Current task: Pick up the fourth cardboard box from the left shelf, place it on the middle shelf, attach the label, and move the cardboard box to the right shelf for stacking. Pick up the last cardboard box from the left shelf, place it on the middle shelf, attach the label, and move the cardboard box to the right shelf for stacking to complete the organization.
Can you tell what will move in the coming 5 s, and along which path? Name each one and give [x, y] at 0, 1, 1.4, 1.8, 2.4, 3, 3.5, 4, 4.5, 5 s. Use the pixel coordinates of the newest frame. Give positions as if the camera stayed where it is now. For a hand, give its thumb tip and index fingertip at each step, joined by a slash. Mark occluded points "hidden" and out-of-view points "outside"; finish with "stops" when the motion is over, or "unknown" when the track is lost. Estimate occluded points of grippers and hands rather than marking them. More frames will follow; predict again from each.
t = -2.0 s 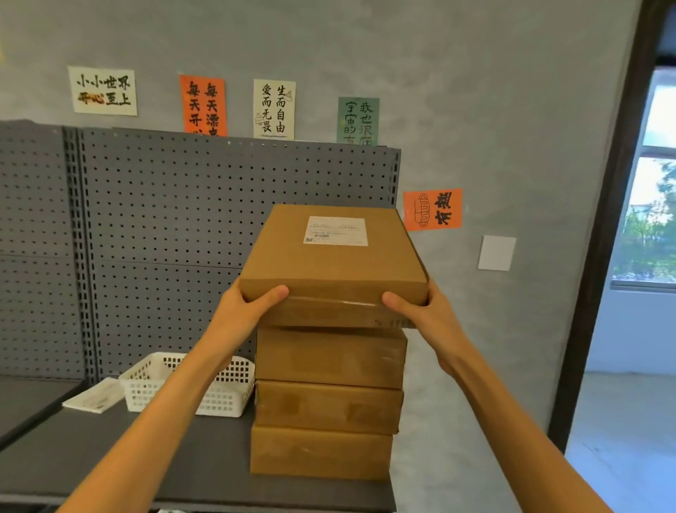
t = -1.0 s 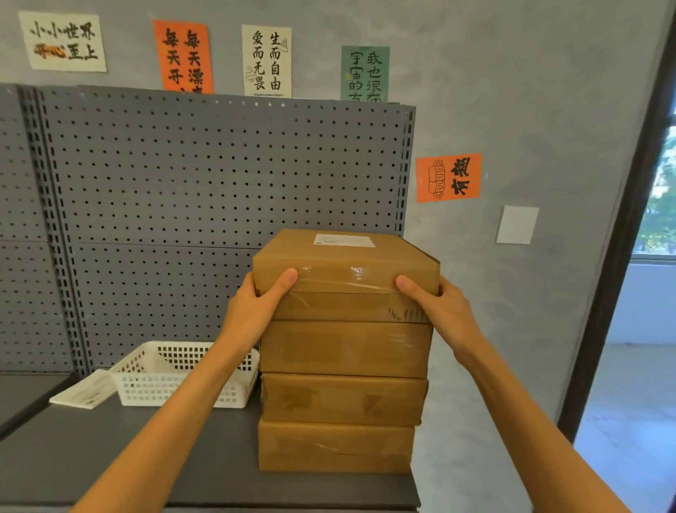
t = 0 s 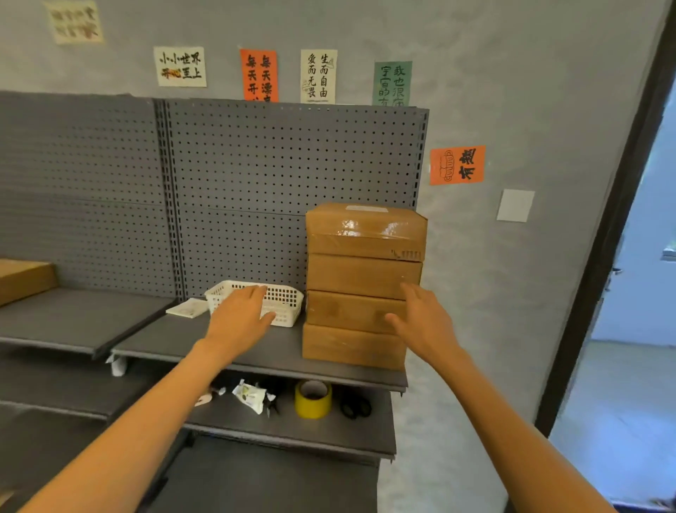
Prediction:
cardboard box with small holes and scuffs: [23, 280] [23, 280] [23, 280] [23, 280] [23, 280] [23, 280] [23, 280] [23, 280] [7, 297] [0, 289]
left hand: [274, 310]/[264, 283] outside outside outside outside outside outside outside outside outside
right hand: [386, 309]/[403, 280] outside/[15, 350] outside outside outside outside outside outside/[1, 261] outside/[9, 288] outside

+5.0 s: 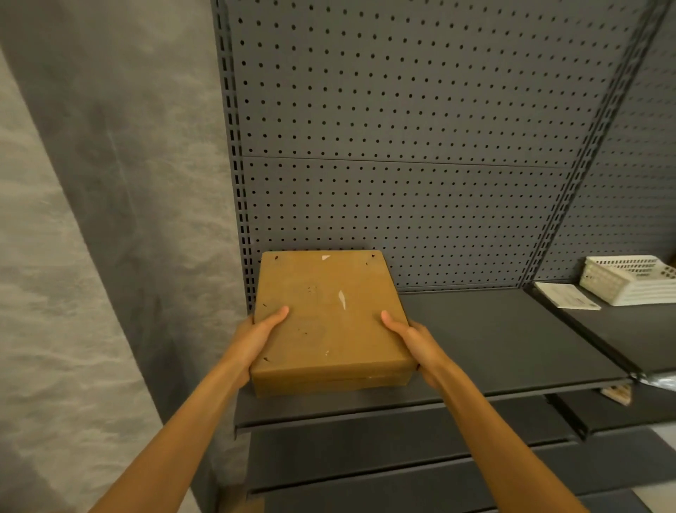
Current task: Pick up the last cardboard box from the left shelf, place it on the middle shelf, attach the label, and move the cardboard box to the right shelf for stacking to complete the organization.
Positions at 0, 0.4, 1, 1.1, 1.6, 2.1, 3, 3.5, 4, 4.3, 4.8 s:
cardboard box with small holes and scuffs: [331, 320] [383, 290] [598, 348] [660, 358] outside [613, 319] [545, 306] stops
left hand: [290, 307]/[282, 311] [335, 288]/[319, 279] [542, 324]/[502, 310] [597, 330]/[547, 315] outside/[627, 329] [571, 304]/[533, 303] [516, 289]/[486, 301] [511, 291]/[480, 305] [513, 275]/[484, 262] [559, 272]/[539, 253] [555, 275]/[541, 264]
right hand: [379, 313]/[381, 320] [446, 313]/[451, 305] outside outside outside outside/[658, 331] [586, 293]/[574, 302] [576, 293]/[567, 302] [577, 292]/[564, 303] [579, 293]/[563, 304] [588, 292]/[590, 297]

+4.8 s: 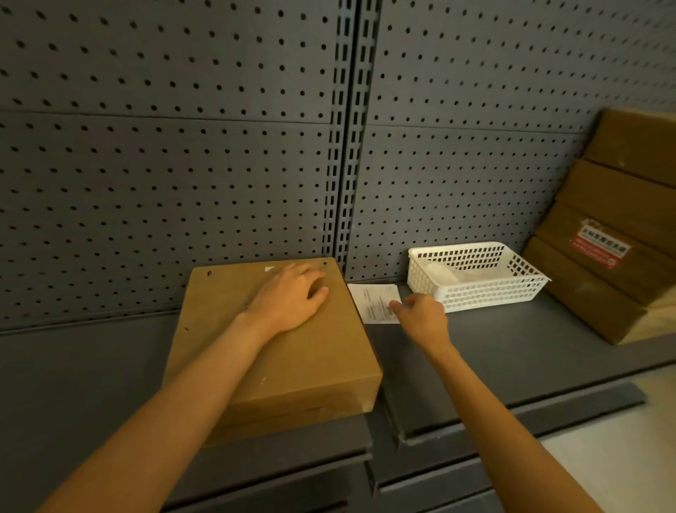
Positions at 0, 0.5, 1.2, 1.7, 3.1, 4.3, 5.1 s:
white printed shipping label: [375, 303] [378, 297] [390, 252] [342, 250] [360, 235] [335, 269] [340, 275]
left hand: [328, 286]/[325, 267] [327, 285]/[325, 265] [327, 283]/[326, 264] [305, 256]/[308, 260] [325, 268]/[331, 267] [329, 277]/[333, 277] [335, 277]/[340, 278]
right hand: [391, 302]/[401, 306] [395, 308]/[410, 305] [402, 270]/[402, 278] [350, 273]/[352, 282] [376, 253]/[379, 252] [374, 266]/[383, 262] [347, 272]/[342, 276]

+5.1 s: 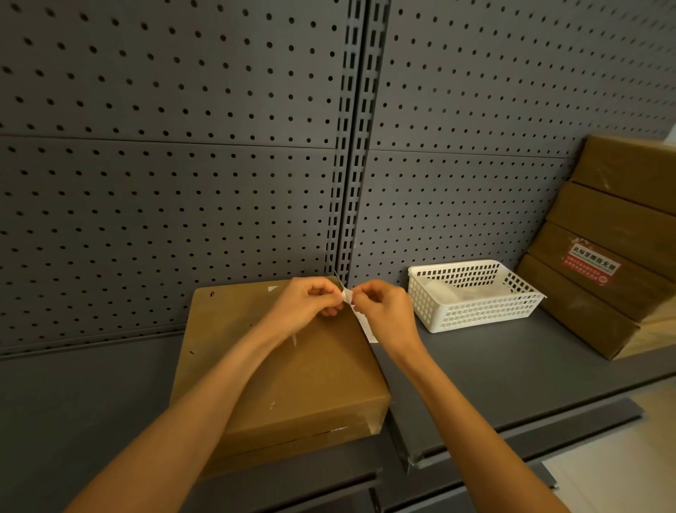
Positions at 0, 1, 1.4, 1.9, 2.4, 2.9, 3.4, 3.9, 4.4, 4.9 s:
white printed shipping label: [346, 295] [413, 299] [422, 300] [449, 303] [465, 306] [498, 339] [492, 333] [464, 294] [394, 283] [355, 264]
translucent label backing paper: hidden [361, 293] [356, 286] [346, 280] [423, 277] [455, 257] [450, 272] [447, 273] stops
left hand: [341, 297]/[346, 298] [327, 294]/[332, 298] [313, 289]/[319, 293] [308, 285]/[314, 291] [419, 247]/[421, 255] [442, 264]/[445, 269] [431, 280]/[425, 284] [418, 256]/[409, 276] [376, 279]/[374, 289] [332, 279]/[331, 282]
right hand: [353, 292]/[348, 296] [443, 317]/[436, 317] [468, 317]/[460, 318] [495, 304]/[484, 308] [500, 307]/[496, 318] [528, 331]/[532, 340] [521, 324]/[522, 332] [483, 292]/[477, 298] [386, 301]/[386, 308] [364, 307]/[350, 296]

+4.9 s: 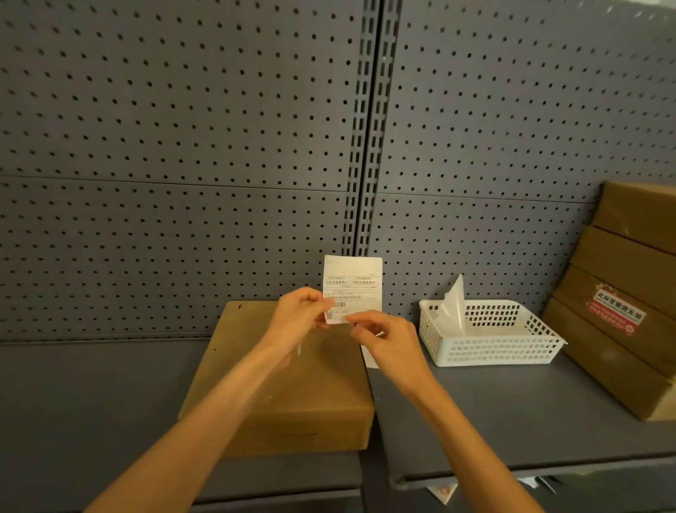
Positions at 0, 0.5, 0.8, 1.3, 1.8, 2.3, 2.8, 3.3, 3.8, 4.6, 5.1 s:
white printed shipping label: [353, 289] [325, 294] [294, 311] [282, 328] [283, 331] [282, 332] [283, 335] [286, 333] [287, 336] stops
left hand: [331, 300]/[332, 302] [299, 304]/[300, 309] [274, 332]/[267, 327] [263, 348]/[258, 341] [268, 357]/[260, 344] [263, 351]/[260, 345] [263, 349]/[255, 326] [273, 346]/[273, 318] [273, 347]/[273, 321] [282, 340]/[279, 315] [291, 345]/[292, 315]
right hand: [357, 326]/[345, 316] [350, 314]/[354, 327] [320, 328]/[325, 342] [305, 345]/[312, 356] [307, 345]/[313, 355] [309, 341]/[312, 355] stops

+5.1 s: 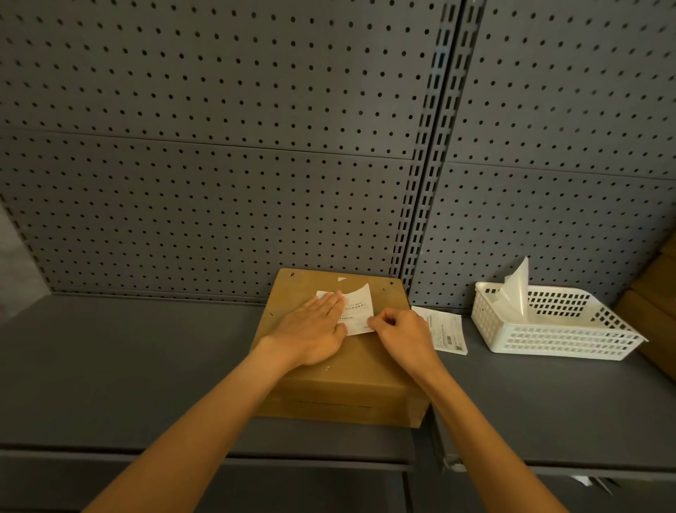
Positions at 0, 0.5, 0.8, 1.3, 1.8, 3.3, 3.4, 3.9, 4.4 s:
left hand: [346, 317]/[345, 287] [347, 320]/[352, 293] [336, 307]/[338, 284] [319, 313]/[320, 286] [319, 314]/[320, 287] [308, 300]/[311, 278] [308, 300]/[311, 278] [336, 327]/[326, 287] [314, 306]/[319, 287]
right hand: [367, 316]/[365, 330] [381, 320]/[384, 339] [378, 307]/[378, 307] [326, 309]/[328, 288] [352, 316]/[356, 292] [342, 315]/[347, 290] [356, 316]/[360, 291] [348, 324]/[361, 291] [376, 315]/[382, 292]

